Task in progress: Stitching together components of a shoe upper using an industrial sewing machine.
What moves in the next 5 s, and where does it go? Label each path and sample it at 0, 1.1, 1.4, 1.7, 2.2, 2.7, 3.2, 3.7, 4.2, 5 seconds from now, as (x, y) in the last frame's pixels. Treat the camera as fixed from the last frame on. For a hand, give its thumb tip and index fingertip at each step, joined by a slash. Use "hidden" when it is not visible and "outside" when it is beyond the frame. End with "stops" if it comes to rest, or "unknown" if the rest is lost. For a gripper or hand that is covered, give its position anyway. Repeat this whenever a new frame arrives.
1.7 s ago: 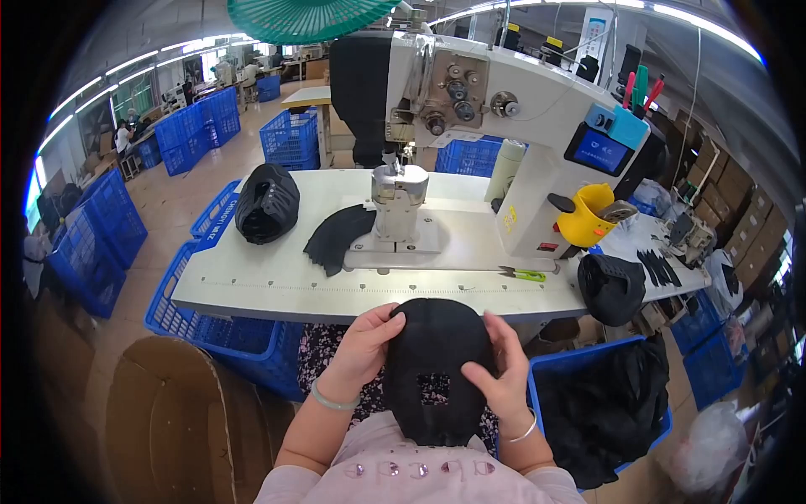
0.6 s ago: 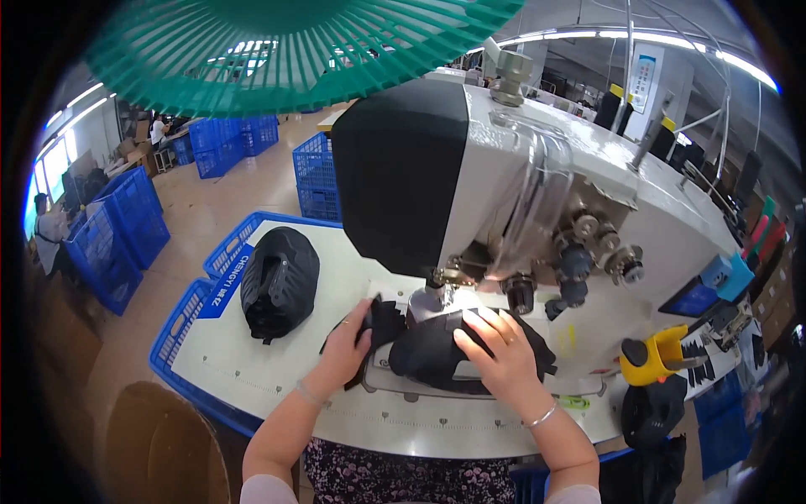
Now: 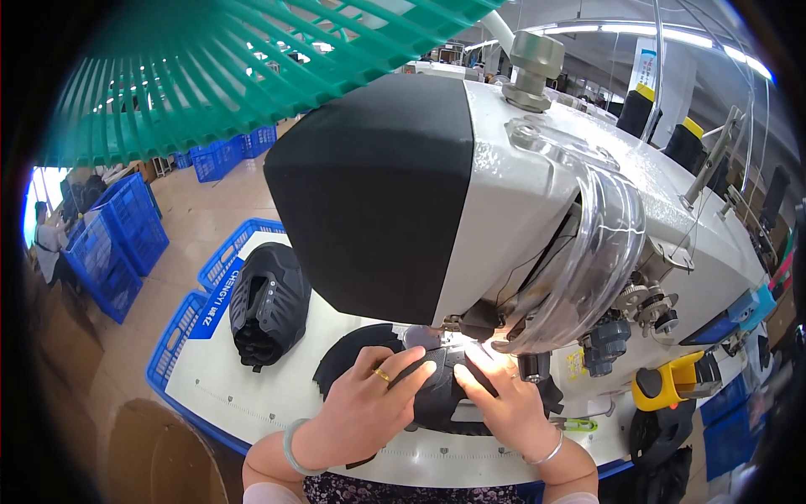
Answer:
black shoe upper: (463, 391) (457, 396) (462, 395) (464, 394) (463, 395) (465, 385) (477, 371) (479, 377) stops
curved black toe cap piece: (393, 401) (397, 386) (403, 386) (404, 383) (400, 393) (401, 386) (406, 376) (402, 390) (407, 388) (401, 381)
left hand: (403, 402)/(427, 370) (408, 390)/(426, 362) (413, 394)/(429, 371) (408, 395)/(426, 367) (407, 389)/(426, 362) (406, 392)/(426, 363) (407, 387)/(430, 353) (403, 385)/(431, 353) (404, 389)/(432, 357) (406, 364)/(430, 347)
right hand: (471, 392)/(459, 371) (480, 387)/(459, 373) (473, 387)/(460, 375) (487, 386)/(463, 369) (480, 382)/(456, 369) (484, 378)/(457, 364) (468, 398)/(465, 366) (457, 399)/(456, 357) (459, 388)/(458, 356) (465, 380)/(458, 354)

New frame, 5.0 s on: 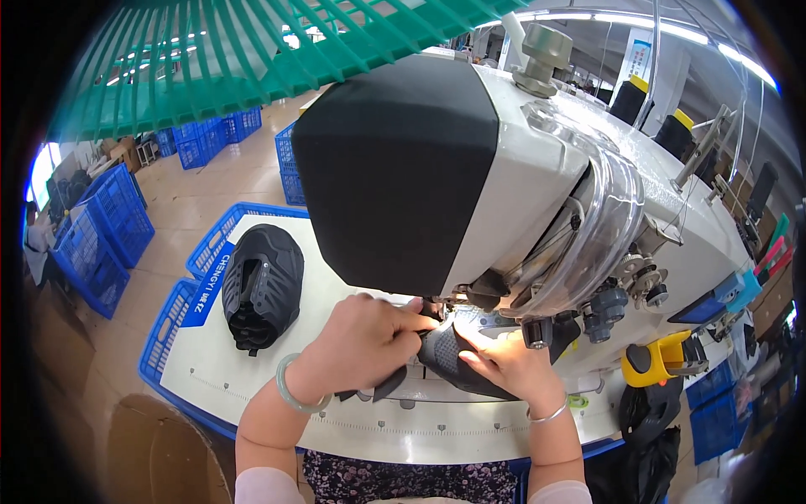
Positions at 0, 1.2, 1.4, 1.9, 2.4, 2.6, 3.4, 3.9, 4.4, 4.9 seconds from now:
black shoe upper: (479, 355) (470, 341) (466, 343) (464, 354) (464, 336) (464, 333) (461, 341) (465, 330) (471, 330) (472, 330)
curved black toe cap piece: (403, 357) (437, 379) (450, 375) (449, 335) (455, 368) (456, 368) (449, 342) (457, 353) (453, 345) (454, 353)
left hand: (405, 340)/(428, 324) (398, 373)/(432, 345) (403, 372)/(433, 341) (419, 345)/(428, 330) (420, 366)/(434, 342) (420, 363)/(436, 340) (418, 345)/(430, 326) (416, 356)/(438, 334) (415, 352)/(430, 329) (421, 363)/(436, 338)
right hand: (461, 356)/(454, 330) (479, 344)/(471, 316) (470, 369)/(456, 336) (477, 370)/(452, 356) (470, 372)/(457, 357) (472, 369)/(455, 354) (469, 357)/(451, 348) (464, 358)/(458, 335) (464, 358)/(451, 338) (468, 375)/(455, 337)

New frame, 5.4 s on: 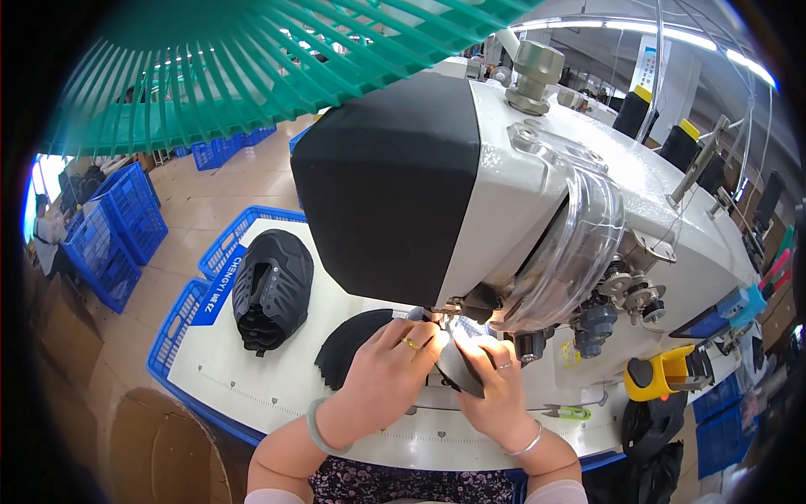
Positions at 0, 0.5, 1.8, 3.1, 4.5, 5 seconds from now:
left hand: (420, 364)/(439, 343) (431, 342)/(429, 335) (425, 360)/(438, 340) stops
right hand: (461, 384)/(457, 342) (458, 381)/(446, 349) (457, 375)/(450, 353) (465, 378)/(456, 358) (465, 382)/(455, 362) (450, 373)/(449, 350)

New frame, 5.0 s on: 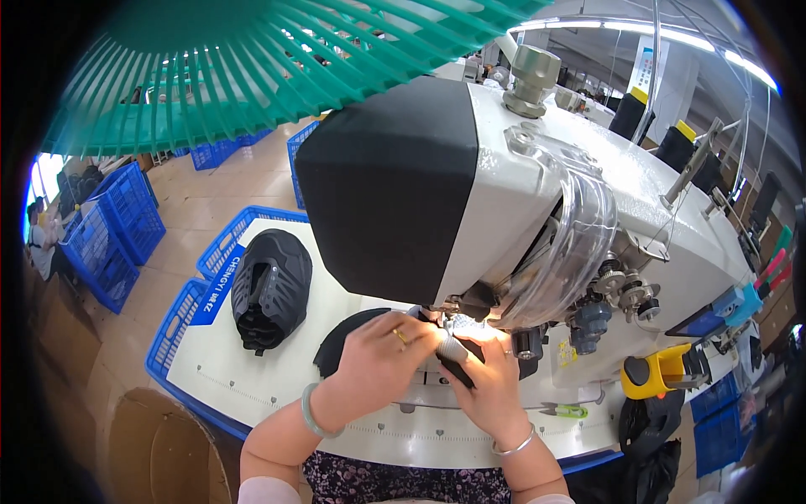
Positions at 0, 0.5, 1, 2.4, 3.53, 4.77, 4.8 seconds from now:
curved black toe cap piece: (451, 350) (447, 354) (447, 351) (443, 346) (441, 341) (440, 331) (439, 330)
right hand: (448, 371)/(447, 348) (448, 377)/(446, 360) (456, 379)/(455, 364) (452, 375)/(451, 354) (441, 379)/(451, 352) (450, 362)/(459, 344) (451, 363)/(460, 345)

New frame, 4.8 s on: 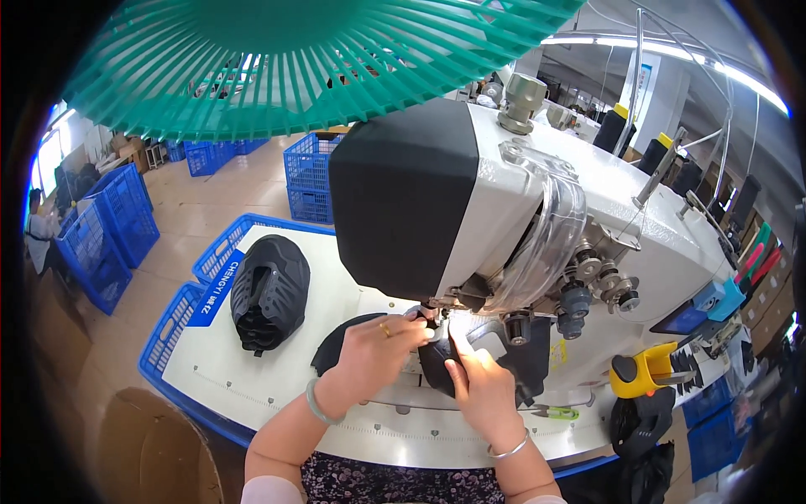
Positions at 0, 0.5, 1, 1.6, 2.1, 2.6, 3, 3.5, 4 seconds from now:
black shoe upper: (486, 353) (485, 358) (483, 350) (475, 353) (468, 352) (466, 327) (468, 325) (454, 324) hidden
left hand: (414, 342)/(427, 330) (412, 346)/(426, 334) (414, 334)/(428, 325) (419, 336)/(428, 328) (427, 337)/(429, 326) (419, 344)/(428, 328) (422, 362)/(438, 334) (423, 358)/(438, 331) (406, 293)/(410, 271)
right hand: (446, 364)/(454, 346) (443, 363)/(449, 335) (449, 358)/(464, 327) (449, 360)/(458, 326) (460, 337)/(463, 317) (456, 346)/(457, 322) (469, 355)/(454, 331) (469, 345)/(453, 318) (466, 346)/(450, 318)

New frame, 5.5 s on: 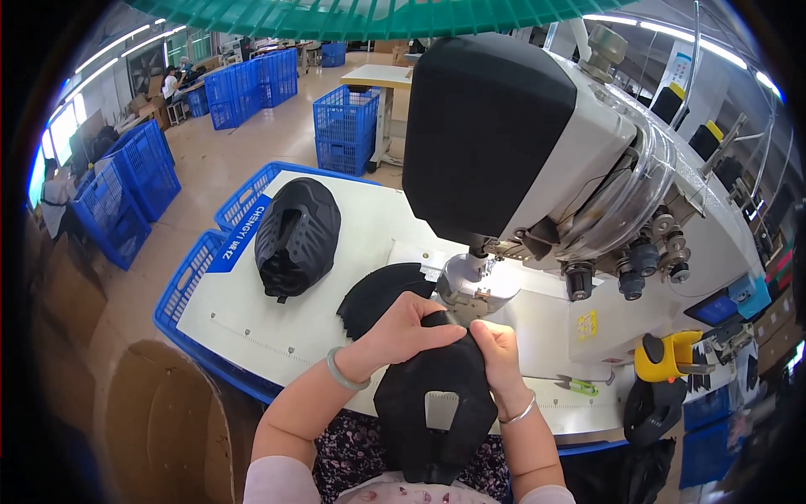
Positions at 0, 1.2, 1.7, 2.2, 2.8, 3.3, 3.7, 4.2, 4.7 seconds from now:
black shoe upper: (436, 391) (429, 402) (430, 404) (358, 354) (300, 239) (299, 236) (299, 236) (306, 230) (293, 250)
curved black toe cap piece: (446, 324) (447, 341) (442, 341) (358, 279) (305, 191) (305, 187) (305, 187) (317, 183) (306, 188)
black shoe upper: (655, 408) (655, 408) (655, 408) (655, 408) (652, 409) (653, 408) (649, 411) (558, 407) (524, 346)
stack of black shoe uppers: (297, 238) (297, 238) (297, 238) (297, 238) (297, 238) (297, 238) (297, 238) (304, 238) (290, 258)
left hand: (459, 331)/(450, 344) (447, 336)/(454, 348) (443, 334)/(445, 352) (338, 308)/(335, 289) (283, 194)/(272, 187) (418, 308)/(423, 264) (423, 305)/(429, 266) (336, 206)/(304, 173) (317, 229)/(271, 181)
right hand: (472, 321)/(466, 350) (462, 346)/(450, 350) (460, 337)/(452, 354) (465, 355)/(450, 344) (647, 411)/(664, 404) (648, 419)/(665, 407) (663, 425)/(673, 416) (607, 409)/(608, 392) (527, 363)/(535, 344)

